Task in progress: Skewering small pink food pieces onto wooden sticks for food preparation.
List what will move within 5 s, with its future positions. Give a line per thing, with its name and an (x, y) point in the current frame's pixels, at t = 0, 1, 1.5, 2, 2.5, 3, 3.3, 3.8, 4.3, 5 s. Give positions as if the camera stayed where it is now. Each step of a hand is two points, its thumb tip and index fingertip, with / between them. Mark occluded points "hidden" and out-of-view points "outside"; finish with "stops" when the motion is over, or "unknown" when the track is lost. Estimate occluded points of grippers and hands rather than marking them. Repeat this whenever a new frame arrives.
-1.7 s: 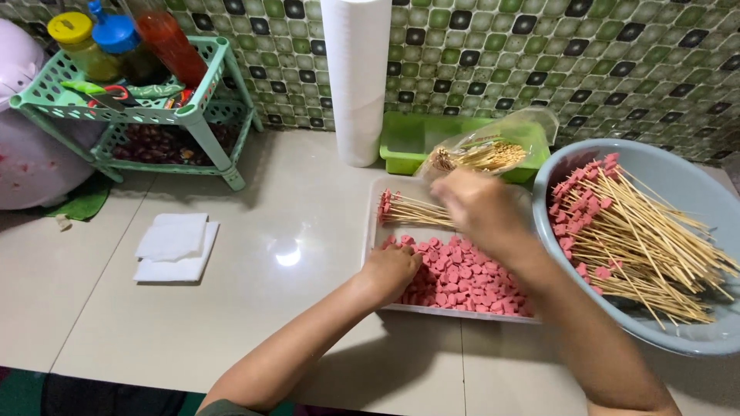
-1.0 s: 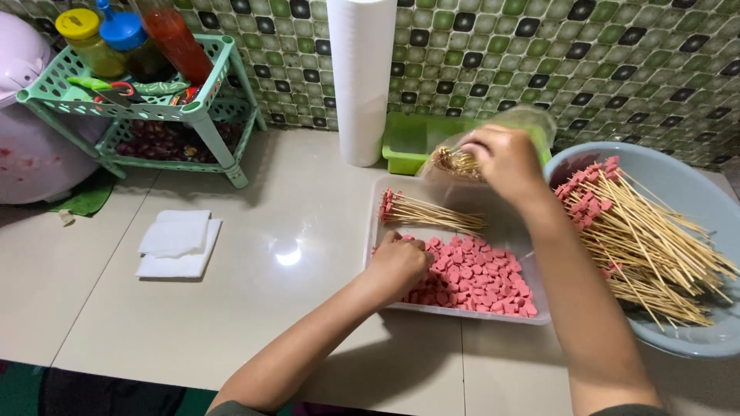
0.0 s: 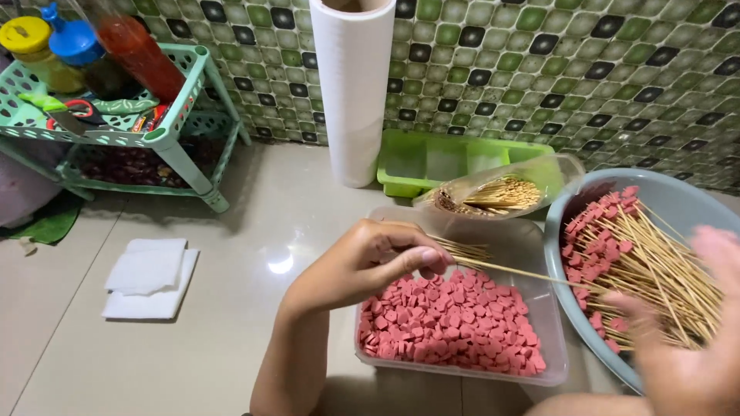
wooden skewer: (509, 270) (493, 267) (500, 268) (496, 279) (492, 288) (460, 249) hidden hidden hidden hidden
small pink food piece: (430, 270) (441, 235) (445, 233) (439, 250) hidden hidden hidden hidden hidden hidden
left hand: (435, 256)/(453, 266) (434, 233)/(447, 226) (434, 263)/(452, 216) (432, 262)/(449, 233) (430, 265)/(449, 239) (387, 234)/(390, 250) (387, 222)/(388, 231) (403, 227)/(402, 236) (477, 188)/(477, 203) (478, 173)/(482, 191)

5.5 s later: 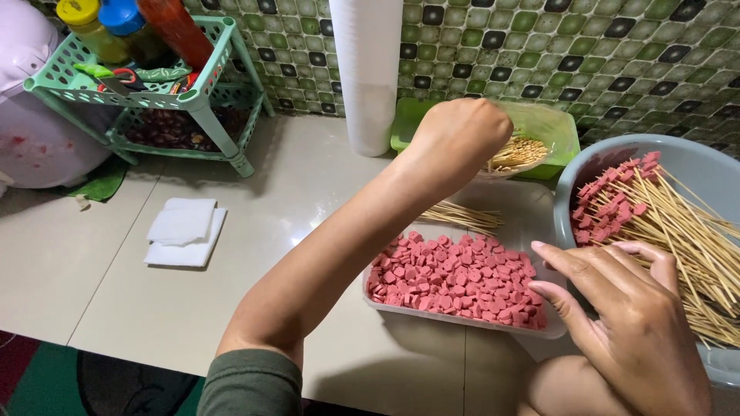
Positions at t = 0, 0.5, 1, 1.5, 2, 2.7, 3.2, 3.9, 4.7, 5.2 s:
wooden skewer: hidden hidden (609, 281) (601, 257) (611, 240) (556, 232) (502, 234) (501, 261) (513, 244) hidden
small pink food piece: hidden hidden hidden hidden hidden (432, 163) (433, 164) (456, 205) (471, 233) hidden
left hand: (471, 131)/(476, 148) (502, 109)/(492, 126) (492, 284)/(481, 255) (429, 279)/(437, 270) (429, 286)/(435, 288) (428, 174)/(439, 157) (428, 175)/(439, 146) (456, 208)/(455, 191) (428, 270)/(431, 249) (415, 271)/(423, 266)
right hand: (536, 290)/(534, 248) (547, 274)/(555, 237) (594, 257)/(568, 230) (595, 246)/(578, 232) (580, 252)/(585, 224) (568, 248)/(552, 222) (548, 253)/(510, 222) (572, 251)/(513, 224) (570, 244)/(540, 232) (455, 215)/(446, 217)

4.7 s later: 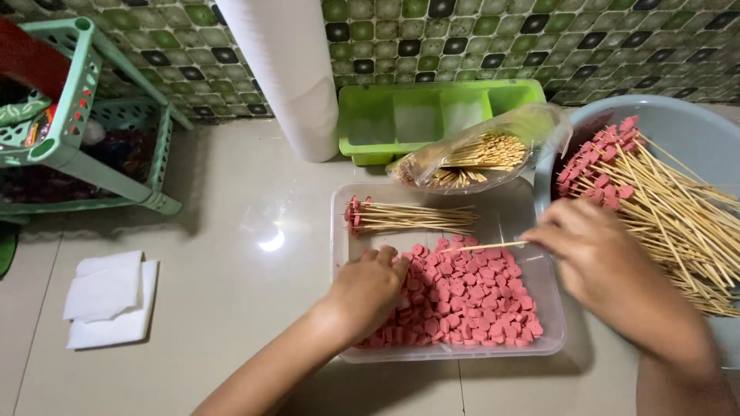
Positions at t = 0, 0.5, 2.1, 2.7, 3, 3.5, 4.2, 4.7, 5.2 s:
wooden skewer: (491, 246) hidden hidden (417, 243) stops
wooden skewer: hidden hidden (594, 287) (494, 267) (526, 264) (495, 272) (496, 289) (497, 292) (508, 176)
small pink food piece: hidden hidden hidden hidden (451, 280) (451, 240) (463, 265) (459, 277) (458, 162)
left hand: (405, 294)/(405, 265) (391, 291)/(399, 283) (406, 282)/(407, 279) (452, 310)/(454, 304) (447, 290)/(453, 278) (446, 250)/(452, 242) (460, 282)/(470, 251) (458, 295)/(462, 270) (417, 313)/(403, 282)
right hand: (557, 252)/(522, 242) (424, 219)/(415, 223) (711, 276)/(606, 260) (497, 276)/(503, 249) (515, 279)/(505, 262) (519, 296)/(508, 278) (517, 305)/(506, 286) (535, 309)/(516, 291) (583, 181)/(568, 192)

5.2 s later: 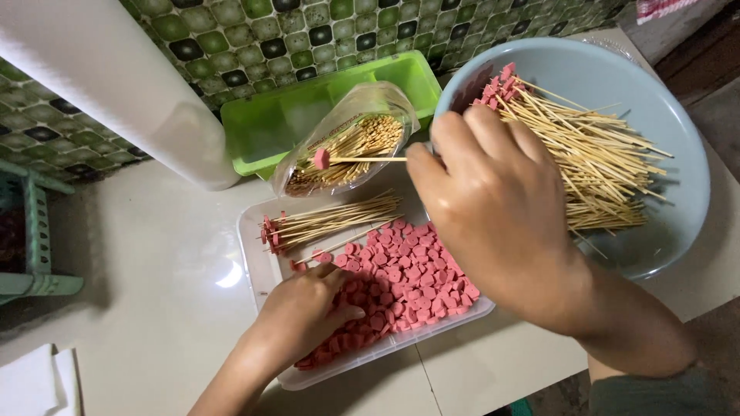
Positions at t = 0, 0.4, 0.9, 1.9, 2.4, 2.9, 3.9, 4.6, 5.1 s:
wooden skewer: (376, 159) (346, 231) hidden hidden hidden hidden hidden hidden hidden
small pink food piece: (321, 158) (309, 243) hidden hidden hidden hidden hidden hidden hidden
bunch of pink-tipped skewers: hidden hidden hidden (356, 200) (372, 208) (375, 209) (577, 79) (553, 101) (526, 102)
left hand: (360, 310)/(342, 283) (266, 248)/(285, 226) (300, 235)/(302, 216) (260, 202)/(273, 188) (321, 218)/(326, 214) (317, 227)/(314, 212) (325, 238)/(326, 224) (323, 241)/(315, 216) (296, 259)/(312, 216)
right hand: (444, 146)/(435, 160) (389, 228)/(379, 237) (329, 217)/(333, 223) (338, 213)/(327, 213) (361, 226)/(345, 223) (410, 227)/(390, 233) (614, 108)/(608, 116) (583, 120)/(575, 108) (439, 203)/(420, 198)

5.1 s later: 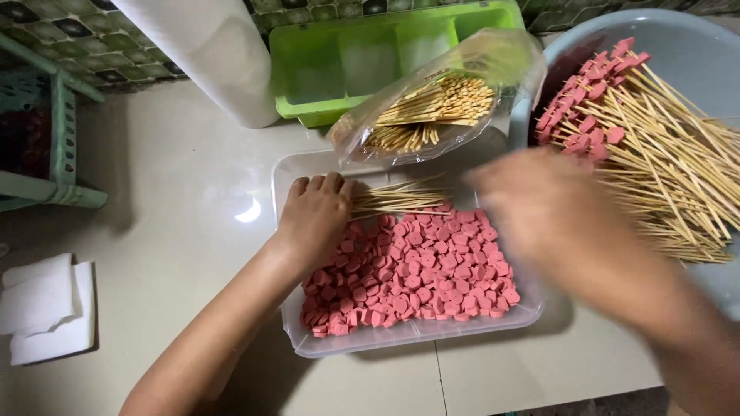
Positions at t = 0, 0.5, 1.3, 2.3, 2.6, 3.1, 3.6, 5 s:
bunch of pink-tipped skewers: (387, 199) (374, 202) (403, 209) (670, 120) (682, 127) (727, 139) (727, 139) hidden
bunch of pink-tipped skewers: hidden hidden hidden (395, 210) (394, 199) (406, 196) (394, 221) (501, 227)
left hand: (327, 220)/(351, 178) (345, 183)/(345, 164) (336, 172)/(334, 176) (371, 230)/(380, 191) (361, 215)/(369, 206) (363, 213)/(373, 202) (372, 236)/(377, 229) (464, 199)/(480, 170)
right hand: (508, 198)/(485, 187) (344, 202)/(352, 190) (384, 195)/(387, 201) (623, 141)/(637, 127) (638, 156)/(652, 123) (628, 161)/(639, 127) (436, 230)/(413, 203) (555, 248)/(527, 247)

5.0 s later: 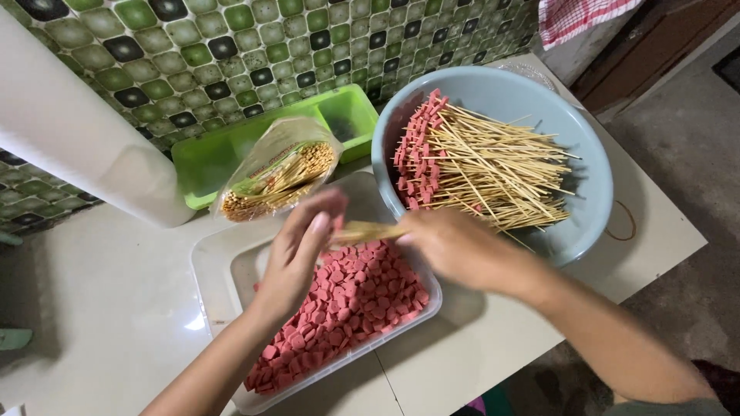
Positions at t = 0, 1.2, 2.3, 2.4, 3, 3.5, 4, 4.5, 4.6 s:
bunch of pink-tipped skewers: (376, 232) (458, 202) hidden hidden hidden hidden hidden hidden hidden
wooden skewer: hidden hidden hidden hidden hidden (400, 234) (370, 280) (318, 268) (316, 278)
small pink food piece: hidden hidden hidden hidden hidden (233, 336) (191, 379) (182, 303) (186, 302)
left hand: (327, 216)/(342, 195) (348, 286)/(339, 256) (275, 298)/(290, 275) (284, 294)/(294, 274) (260, 292)/(273, 267) (225, 342)/(245, 307) (185, 384)/(193, 351) (181, 316)/(171, 274) (184, 315)/(171, 273)
right hand: (419, 235)/(405, 242) (431, 221)/(426, 200) (276, 198)/(282, 195) (279, 199)/(284, 195) (267, 180)/(265, 172) (493, 199)/(485, 192) (438, 265)/(417, 254) (414, 279)/(349, 263) (406, 285)/(345, 267)

